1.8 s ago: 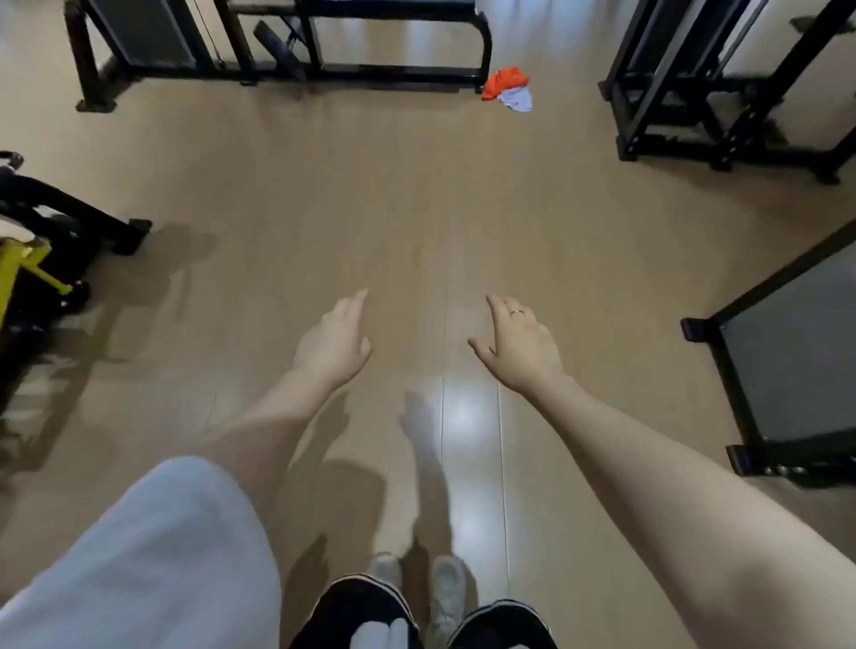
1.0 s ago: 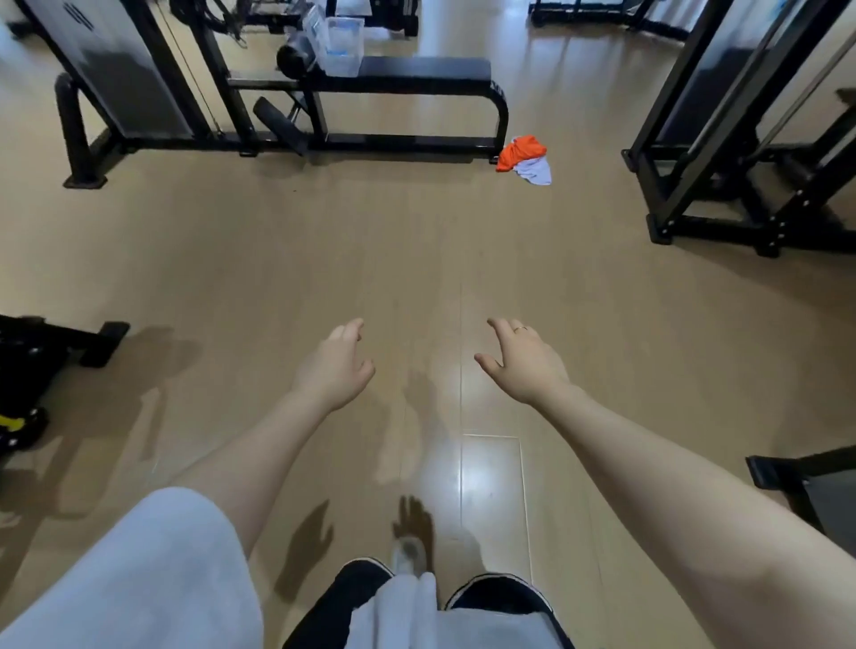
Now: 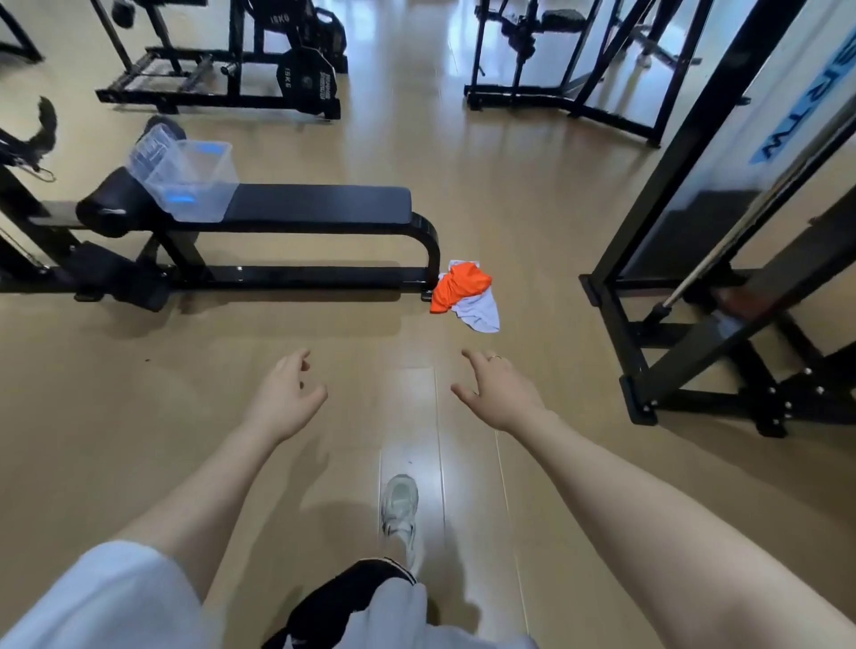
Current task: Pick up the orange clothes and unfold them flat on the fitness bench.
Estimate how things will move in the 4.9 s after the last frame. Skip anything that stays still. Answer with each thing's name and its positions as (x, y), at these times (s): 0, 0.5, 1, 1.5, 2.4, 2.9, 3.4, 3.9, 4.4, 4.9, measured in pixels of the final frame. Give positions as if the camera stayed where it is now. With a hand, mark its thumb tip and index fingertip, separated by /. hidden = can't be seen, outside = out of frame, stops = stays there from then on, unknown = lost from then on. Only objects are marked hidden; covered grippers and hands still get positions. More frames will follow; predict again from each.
orange sleeveless shirt: (460, 285) (460, 285) (460, 285) (464, 281) (487, 188) (482, 157) (487, 140) (468, 142) (454, 135) (504, 137)
left hand: (323, 383)/(307, 348) (447, 191)/(443, 174) (475, 152)/(471, 149) (460, 260)/(458, 255) (488, 155)/(494, 150) (485, 113)/(487, 110) (486, 99)/(486, 97) (477, 92)/(479, 86) (445, 69)/(449, 63) (508, 93)/(510, 86)
right hand: (456, 380)/(465, 346) (511, 217)/(521, 209) (509, 173)/(514, 174) (470, 273)/(473, 272) (492, 138)/(490, 144) (496, 116)/(493, 120) (486, 87)/(484, 87) (487, 102)/(489, 93) (485, 111)/(493, 106) (507, 81)/(502, 79)

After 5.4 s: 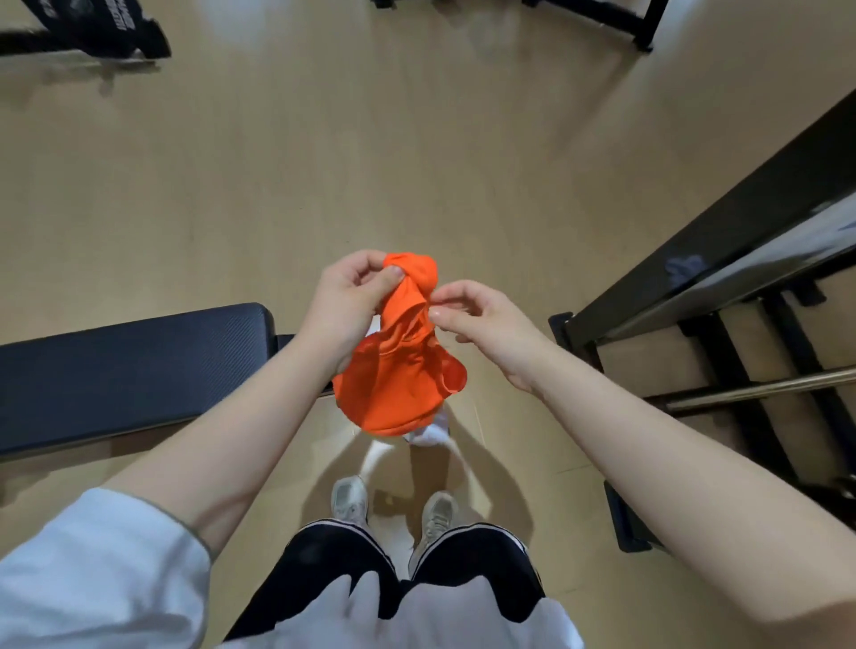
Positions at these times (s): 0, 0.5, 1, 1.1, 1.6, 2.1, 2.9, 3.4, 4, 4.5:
orange sleeveless shirt: (400, 359) (373, 354) (367, 358) (380, 333) (343, 380) (376, 375) (437, 272) (267, 323) (125, 341) (69, 353)
left hand: (396, 269)/(402, 273) (356, 270)/(357, 278) (383, 324)/(396, 343) (384, 351)/(377, 363) (343, 337)/(335, 344) (326, 310)/(321, 306) (401, 212)/(411, 201) (198, 281)/(219, 285) (60, 301)/(39, 306) outside
right hand: (429, 317)/(429, 299) (397, 285)/(409, 300) (388, 263)/(383, 253) (389, 266)/(394, 230) (389, 368)/(417, 358) (479, 350)/(485, 359) (491, 293)/(500, 291) (249, 397)/(242, 387) (73, 415)/(62, 408) outside

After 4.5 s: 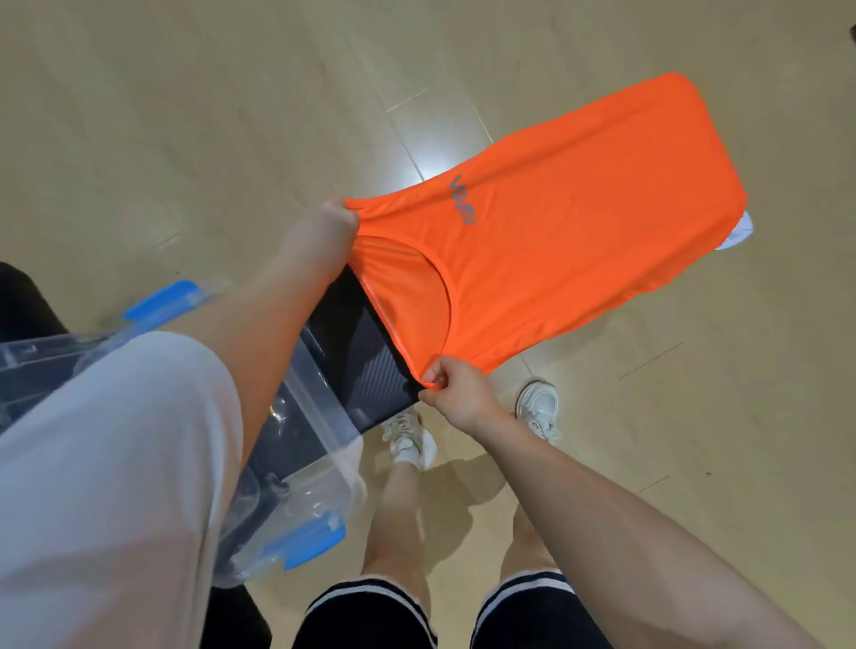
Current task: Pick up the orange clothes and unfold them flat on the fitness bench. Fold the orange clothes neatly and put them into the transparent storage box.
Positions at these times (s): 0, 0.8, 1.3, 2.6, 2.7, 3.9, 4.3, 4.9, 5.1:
orange sleeveless shirt: (555, 221) (537, 247) (520, 251) (537, 260) (531, 258) (590, 248) (605, 230) (587, 226) (588, 226)
left hand: (343, 218)/(343, 217) (472, 344)/(466, 345) (481, 347)/(483, 354) (481, 318)/(476, 319) (496, 320)/(488, 312) (688, 256)/(708, 265) (719, 201)/(715, 190) (711, 232)/(662, 206) (722, 223)/(667, 202)
right hand: (422, 394)/(426, 381) (607, 346)/(613, 353) (570, 320)/(559, 327) (623, 247)/(629, 262) (639, 250)/(637, 262) (729, 227)/(727, 231) (779, 169)/(775, 181) (761, 188)/(755, 177) (765, 180)/(749, 182)

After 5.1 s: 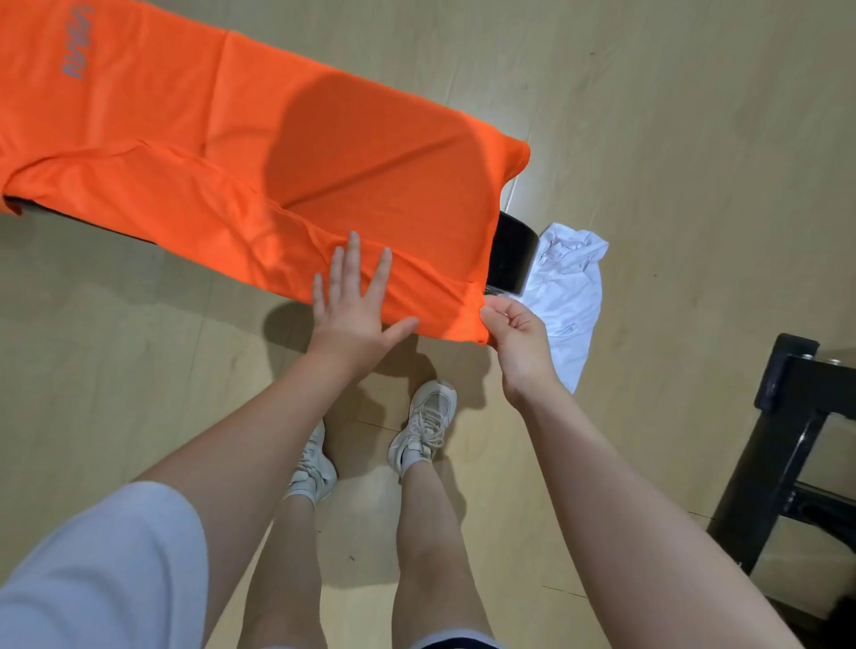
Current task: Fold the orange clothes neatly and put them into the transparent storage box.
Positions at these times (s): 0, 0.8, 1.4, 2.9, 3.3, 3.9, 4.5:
orange sleeveless shirt: (241, 161) (203, 144) (200, 132) (77, 95) (151, 118) (209, 131) (206, 77)
left hand: (412, 311)/(385, 243) (291, 259)/(300, 212) (182, 150)/(176, 138) outside (23, 175)/outside outside outside
right hand: (483, 310)/(473, 301) (388, 269)/(388, 241) (334, 200)/(354, 202) (28, 125)/(46, 120) (161, 197)/(151, 168) (255, 16)/(253, 27) outside

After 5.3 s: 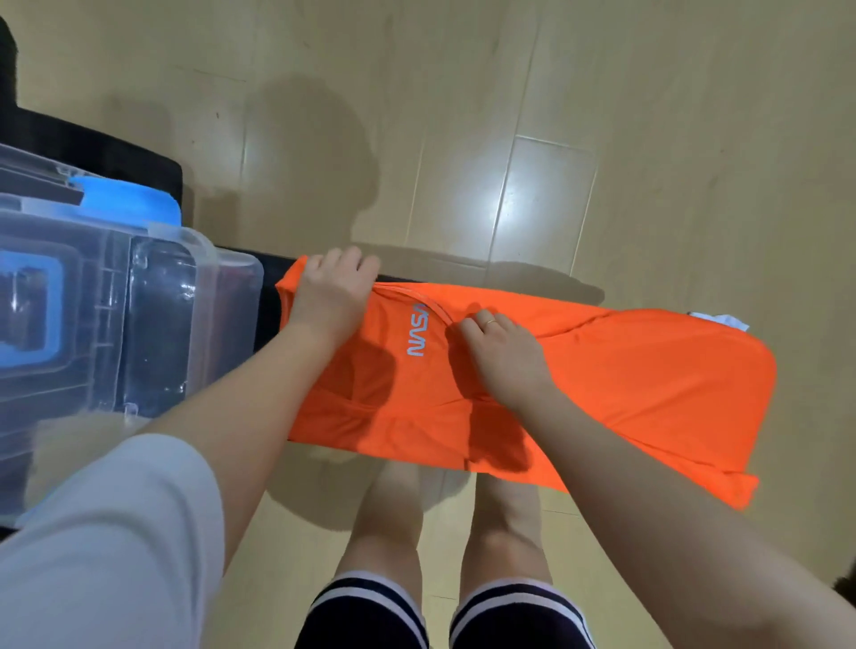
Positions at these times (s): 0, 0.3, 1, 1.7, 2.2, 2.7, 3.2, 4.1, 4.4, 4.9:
orange sleeveless shirt: (515, 381) (499, 386) (510, 384) (531, 389) (570, 390) (606, 397) (589, 398) (621, 400) (607, 400) (578, 398)
left hand: (349, 304)/(351, 296) (358, 312)/(370, 278) (561, 361)/(561, 354) (590, 406)/(594, 379) (734, 369)/(710, 342) (733, 400)/(718, 398) (722, 345)/(707, 324) (735, 338)/(716, 334) (721, 367)/(701, 335) (651, 388)/(612, 344)
right hand: (477, 359)/(473, 348) (497, 365)/(484, 331) (609, 324)/(593, 304) (731, 390)/(726, 383) (723, 327)/(721, 332) (804, 398)/(795, 389) (775, 348)/(766, 354) (796, 369)/(819, 386) (785, 384)/(789, 400) (679, 403)/(684, 351)

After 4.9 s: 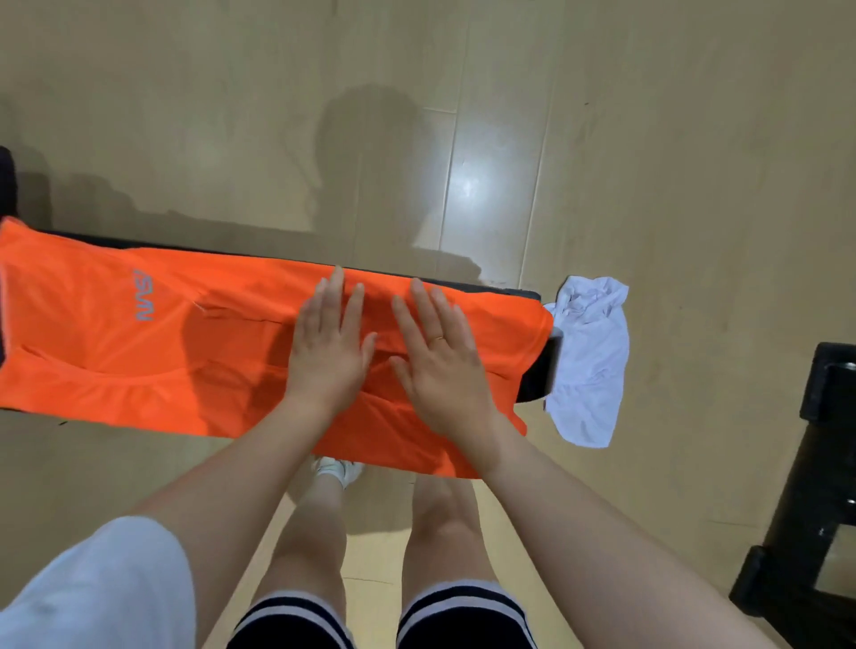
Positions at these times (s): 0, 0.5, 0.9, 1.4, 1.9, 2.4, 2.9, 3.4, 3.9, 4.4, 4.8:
orange sleeveless shirt: (274, 351) (272, 354) (233, 345) (162, 375) (143, 366) (127, 371) (164, 377) outside outside (242, 374) (240, 384)
left hand: (374, 338)/(353, 297) (241, 361)/(225, 331) (152, 331)/(150, 316) (36, 371)/(46, 350) (14, 300)/(23, 274) outside (14, 397)/(28, 405) outside outside (228, 432)/(219, 415) (219, 417)/(204, 429)
right hand: (395, 352)/(401, 297) (351, 368)/(367, 326) (245, 340)/(242, 321) (82, 299)/(111, 290) (19, 251)/(38, 242) (52, 296)/(62, 280) (10, 287)/(6, 270) outside outside (285, 286)/(238, 306) (253, 304)/(237, 302)

